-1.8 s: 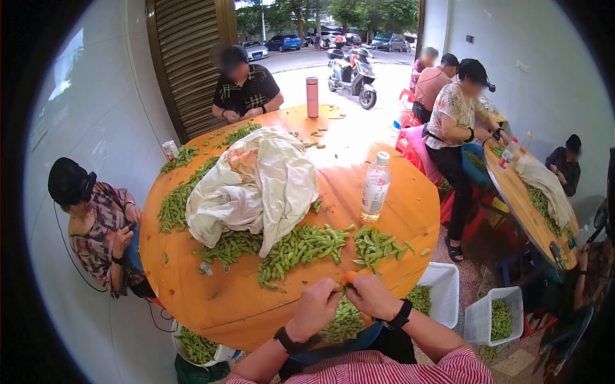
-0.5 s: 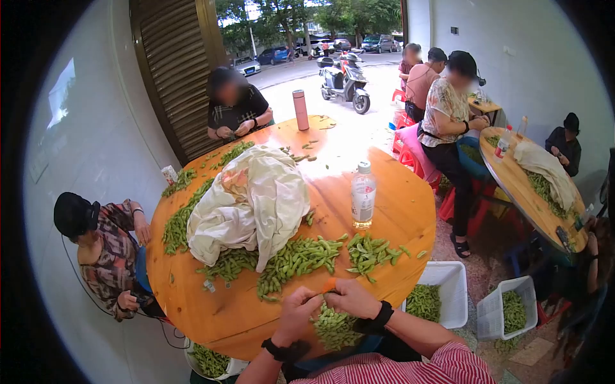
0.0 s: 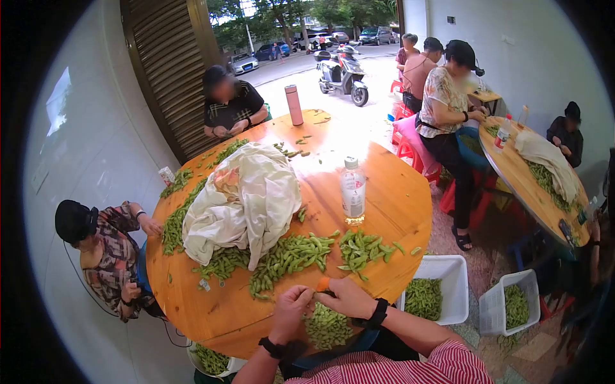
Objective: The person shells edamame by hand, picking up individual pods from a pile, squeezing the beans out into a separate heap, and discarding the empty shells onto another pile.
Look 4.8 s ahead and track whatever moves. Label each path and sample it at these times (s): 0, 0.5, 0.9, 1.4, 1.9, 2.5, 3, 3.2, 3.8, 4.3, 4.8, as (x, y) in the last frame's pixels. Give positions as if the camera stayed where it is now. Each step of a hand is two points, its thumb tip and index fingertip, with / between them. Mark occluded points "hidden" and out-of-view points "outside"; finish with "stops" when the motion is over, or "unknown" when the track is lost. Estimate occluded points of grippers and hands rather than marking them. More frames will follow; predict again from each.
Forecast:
small black-handled knife: hidden (331, 295) (349, 279) hidden hidden (336, 280) (338, 289) stops
green edamame pod: (314, 295) (318, 297) (331, 282) (363, 275) hidden hidden hidden hidden hidden hidden hidden
green edamame pod: hidden hidden hidden hidden (310, 260) (324, 286) (327, 290) (327, 292) (328, 292) (326, 299) (325, 293)
left hand: (308, 290)/(314, 294) (314, 297)/(319, 294) (315, 305)/(315, 299) (319, 279)/(321, 269) (309, 275)/(307, 268) (325, 291)/(321, 287) (324, 291)/(322, 291) (324, 293)/(321, 292) (325, 295)/(322, 292) (322, 298)/(323, 298) (322, 295)/(318, 291)
right hand: (319, 297)/(323, 292) (322, 300)/(323, 295) (338, 284)/(345, 283) (367, 257)/(367, 253) (355, 269)/(354, 263) (341, 283)/(341, 279) (337, 291)/(334, 285) (335, 292)/(340, 291) (333, 294)/(336, 292) (333, 298)/(329, 295) (331, 294)/(329, 296)

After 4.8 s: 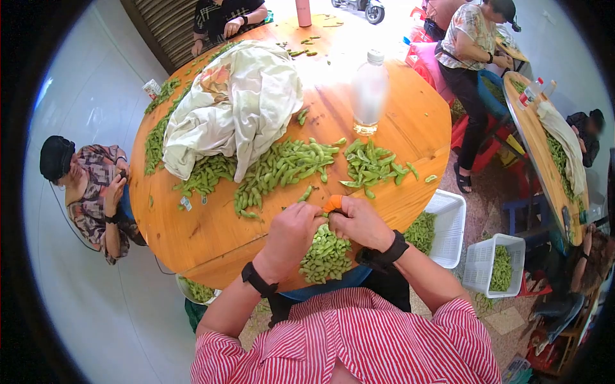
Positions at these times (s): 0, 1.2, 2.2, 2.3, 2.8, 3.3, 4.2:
small black-handled knife: (336, 213) (330, 215) (376, 203) (380, 201) (351, 193) (341, 204) (337, 209)
green edamame pod: (306, 194) (306, 194) (307, 192) (306, 193) (314, 199) (325, 206) (324, 210)
left hand: (322, 219)/(318, 213) (315, 206)/(318, 216) (305, 201)/(298, 197) (302, 199)/(295, 198) (307, 201)/(313, 202) (321, 213)/(322, 211) (322, 219)/(315, 214)
right hand: (332, 217)/(329, 219) (325, 221)/(334, 213) (333, 203)/(320, 187) (334, 203)/(322, 188) (351, 197)/(350, 186) (334, 208)/(337, 209) (332, 211)/(336, 210)

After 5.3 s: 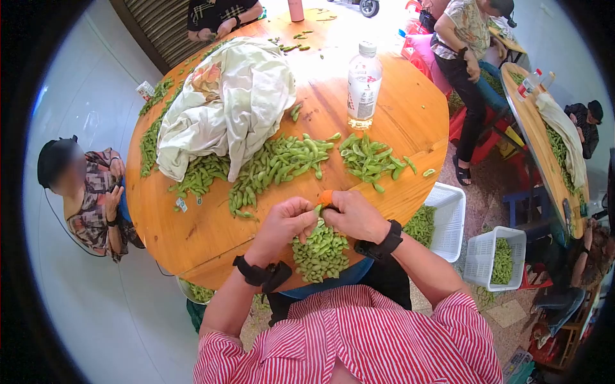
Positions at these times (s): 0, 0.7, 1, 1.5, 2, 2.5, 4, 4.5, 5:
small black-handled knife: (331, 208) (328, 210) (329, 209) (381, 166) (347, 196) (337, 204) (338, 202) (341, 200) (331, 201)
green edamame pod: hidden hidden hidden hidden (301, 195) (320, 206) (314, 207) (309, 204) (315, 203)
left hand: (315, 213)/(315, 216) (313, 210)/(311, 204) (307, 212)/(310, 205) (311, 183)/(309, 176) (304, 182)/(307, 185) (314, 207)/(316, 208) (317, 213)/(318, 216) (303, 196)/(310, 196) (311, 206)/(316, 200)
right hand: (326, 210)/(325, 208) (323, 213)/(328, 210) (326, 211)/(332, 210) (379, 169)/(380, 166) (342, 198)/(346, 196) (330, 207)/(330, 203) (329, 206)/(329, 205) (327, 205)/(326, 203) (318, 207)/(328, 206)

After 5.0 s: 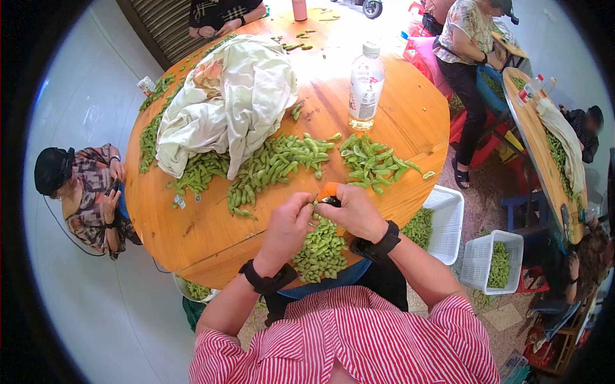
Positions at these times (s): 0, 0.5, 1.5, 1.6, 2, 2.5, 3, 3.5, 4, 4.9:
small black-handled knife: (331, 202) (331, 201) (347, 226) (345, 225) (347, 216) (346, 189) stops
green edamame pod: (315, 203) (315, 208) (322, 204) (322, 202) (323, 203) (332, 194) (374, 155) hidden hidden hidden
left hand: (311, 206)/(316, 200) (315, 217)/(316, 198) (315, 208)/(316, 208) (315, 205)/(316, 206) (315, 203)/(319, 202) (317, 210)/(317, 201) (321, 177)/(312, 173) (317, 181)/(314, 180) (329, 168)/(325, 160) (320, 188)/(315, 184)
right hand: (318, 207)/(327, 206) (316, 206)/(321, 207) (324, 198)/(323, 205) (323, 197)/(322, 204) (325, 197)/(324, 200) (342, 189)/(344, 184) (375, 168)/(378, 159) (347, 192)/(342, 178) (353, 178)/(356, 178) (336, 191)/(334, 189)

